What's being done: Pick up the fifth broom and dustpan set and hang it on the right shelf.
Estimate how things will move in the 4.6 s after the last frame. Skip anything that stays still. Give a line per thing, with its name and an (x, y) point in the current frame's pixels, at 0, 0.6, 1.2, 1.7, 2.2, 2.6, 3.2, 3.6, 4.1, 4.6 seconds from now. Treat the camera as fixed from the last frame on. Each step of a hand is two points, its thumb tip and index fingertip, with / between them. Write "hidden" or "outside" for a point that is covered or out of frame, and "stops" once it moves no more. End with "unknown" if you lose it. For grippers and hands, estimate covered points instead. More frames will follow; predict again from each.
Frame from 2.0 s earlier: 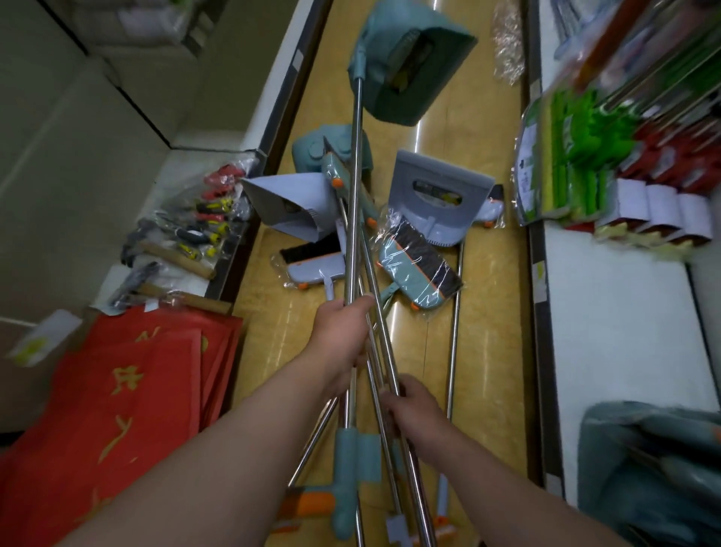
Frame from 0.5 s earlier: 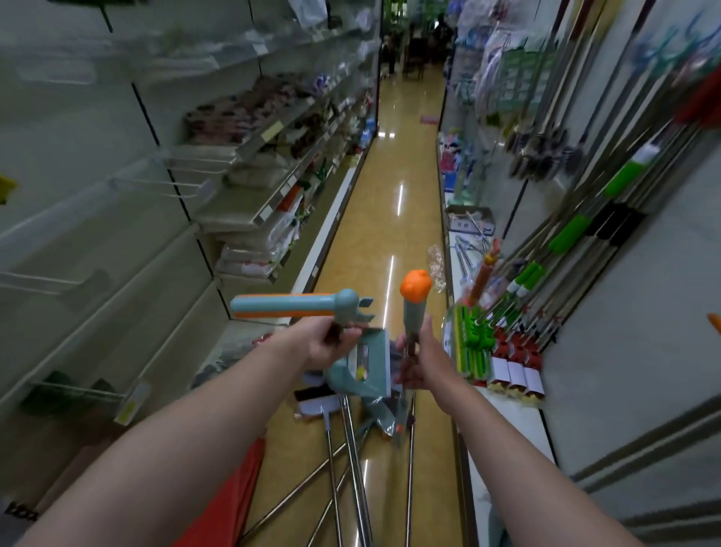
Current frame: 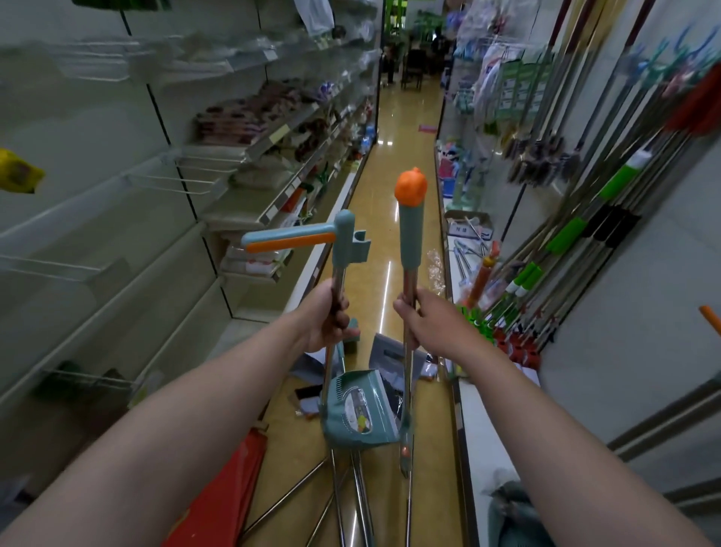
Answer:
teal long-handled dustpan: (336, 333) (331, 335) (320, 354) (317, 367) (325, 354) (334, 354) (333, 356) (346, 352) (369, 353) (404, 354)
teal broom with orange tip: (409, 316) (387, 280) (378, 260) (364, 266) (363, 229) (370, 216) (370, 224) (379, 240) (391, 266) (426, 284)
left hand: (339, 279)/(346, 307) (344, 297)/(348, 307) (351, 281)/(347, 301) (339, 308)/(344, 308) (342, 282)/(353, 270) (355, 274)/(366, 271) (370, 303)/(374, 287) (373, 320)/(371, 324) (394, 309)/(399, 309) (434, 326)/(439, 316)
right hand: (395, 298)/(399, 305) (375, 255)/(379, 260) (368, 241)/(372, 247) (352, 247)/(355, 251) (352, 200)/(354, 212) (358, 178)/(363, 194) (357, 183)/(366, 201) (319, 249)/(363, 218) (357, 253)/(381, 224) (424, 294)/(414, 279)

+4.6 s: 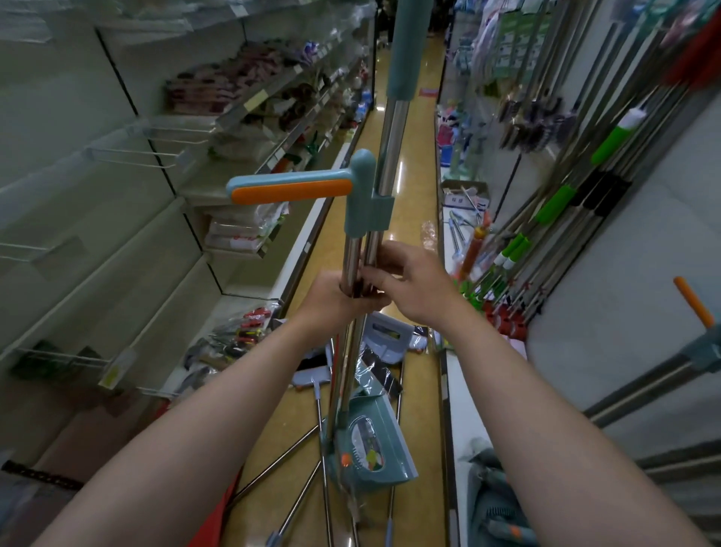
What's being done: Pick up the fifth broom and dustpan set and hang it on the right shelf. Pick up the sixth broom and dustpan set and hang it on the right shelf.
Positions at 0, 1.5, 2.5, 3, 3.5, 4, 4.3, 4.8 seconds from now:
teal long-handled dustpan: (347, 333) outside outside outside outside outside stops
teal broom with orange tip: (372, 259) outside outside outside outside outside stops
left hand: (382, 303)/(385, 292) outside outside outside outside (602, 518)/(601, 498) (452, 449)/(450, 436) (316, 400)/(319, 392)
right hand: (367, 270)/(358, 254) outside outside outside outside outside (496, 479)/(500, 475) (390, 427)/(401, 418)

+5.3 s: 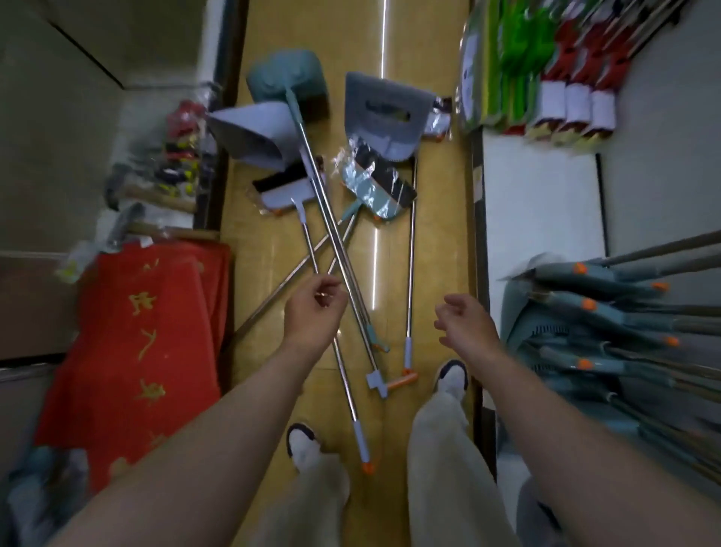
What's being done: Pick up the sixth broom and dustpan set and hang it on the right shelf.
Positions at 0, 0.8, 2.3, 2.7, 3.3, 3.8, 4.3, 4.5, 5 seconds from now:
lavender broom with orange tip: (411, 254) (410, 253) (405, 171) (335, 192) (303, 222) (303, 228) (278, 232) (265, 226) (205, 209)
lavender long-handled dustpan: (332, 231) (332, 231) (332, 231) (332, 231) (332, 231) (321, 259) (291, 257) (269, 245) (169, 182)
left hand: (345, 292)/(347, 285) (363, 305)/(364, 303) (344, 251)/(344, 250) (349, 221)/(349, 228) (315, 248)/(314, 257) (316, 256)/(312, 266) (296, 253)/(292, 260) (280, 240)/(280, 248) (213, 214)/(219, 211)
right hand: (437, 305)/(442, 296) (403, 343)/(409, 338) (378, 245)/(384, 255) (328, 276)/(329, 287) (359, 309)/(366, 305) (350, 323)/(354, 320) (310, 311)/(310, 312) (296, 292)/(296, 290) (249, 234)/(258, 227)

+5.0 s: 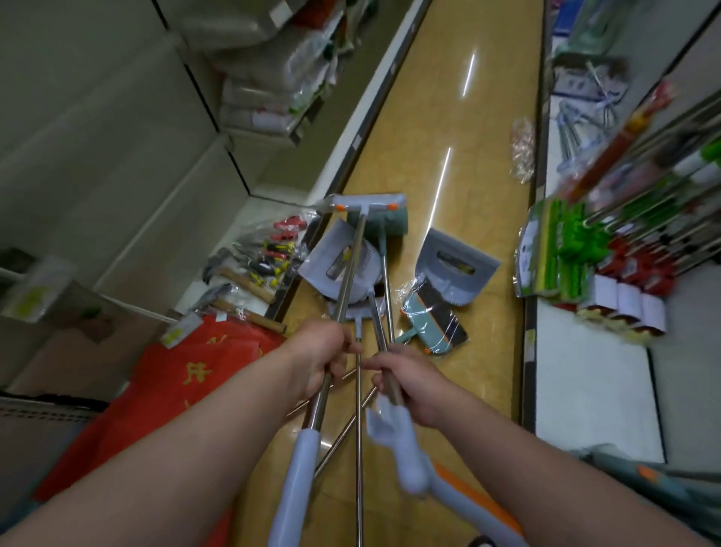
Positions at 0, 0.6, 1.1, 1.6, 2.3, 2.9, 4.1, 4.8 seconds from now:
lavender broom with orange tip: (335, 333) (290, 201) hidden hidden hidden hidden hidden hidden
lavender long-handled dustpan: (380, 344) (480, 264) outside outside (571, 102) (507, 133) (463, 177) (445, 212)
left hand: (345, 341)/(353, 342) (320, 177)/(340, 172) unknown
right hand: (367, 365)/(374, 360) (446, 216)/(444, 212) unknown

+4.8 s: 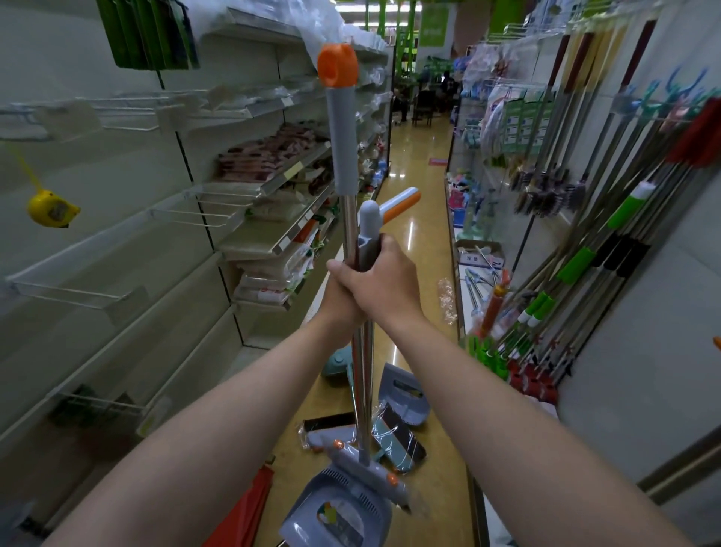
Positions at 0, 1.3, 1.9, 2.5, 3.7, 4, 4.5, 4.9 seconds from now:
lavender broom with orange tip: (355, 282) (350, 394) outside hidden hidden hidden hidden hidden
lavender long-handled dustpan: (366, 361) (308, 499) outside hidden hidden hidden hidden hidden
left hand: (359, 253)/(377, 274) (408, 378)/(388, 369) outside/(569, 511) outside unknown
right hand: (326, 259)/(359, 248) (353, 315)/(375, 312) (596, 498)/(614, 465) outside unknown

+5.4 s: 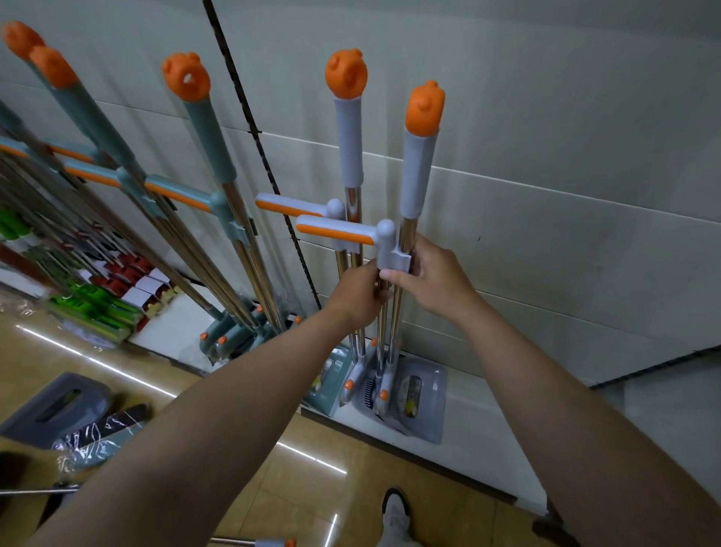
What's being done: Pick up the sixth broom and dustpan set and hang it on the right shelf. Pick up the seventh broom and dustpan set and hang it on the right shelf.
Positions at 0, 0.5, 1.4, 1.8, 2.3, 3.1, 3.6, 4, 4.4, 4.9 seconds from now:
lavender broom with orange tip: (402, 259) (394, 271) (348, 362) hidden hidden hidden hidden hidden hidden hidden
lavender long-handled dustpan: (384, 316) (375, 323) (341, 367) hidden hidden hidden hidden hidden hidden hidden
teal long-handled dustpan: (45, 491) (45, 491) (45, 491) (45, 491) (45, 491) (45, 491) (81, 499) (68, 528) (80, 534) (70, 534)
teal broom with orange tip: (101, 451) (101, 451) (101, 451) (101, 451) (101, 451) (101, 451) (101, 451) (101, 451) outside outside
lavender broom with orange tip: (174, 534) (174, 534) (174, 534) (174, 534) (174, 534) (174, 534) (150, 541) outside outside outside
left hand: (385, 289)/(387, 279) (381, 297)/(377, 282) (42, 522)/(30, 517) outside outside (95, 544)/outside (165, 540)/(157, 535) outside outside outside
right hand: (382, 273)/(387, 244) (379, 289)/(385, 293) (117, 464)/(134, 436) outside (8, 546)/(19, 528) (137, 485)/(148, 477) (157, 500)/(165, 495) (131, 537)/(136, 533) (144, 542)/(148, 539) (138, 540)/(143, 537)

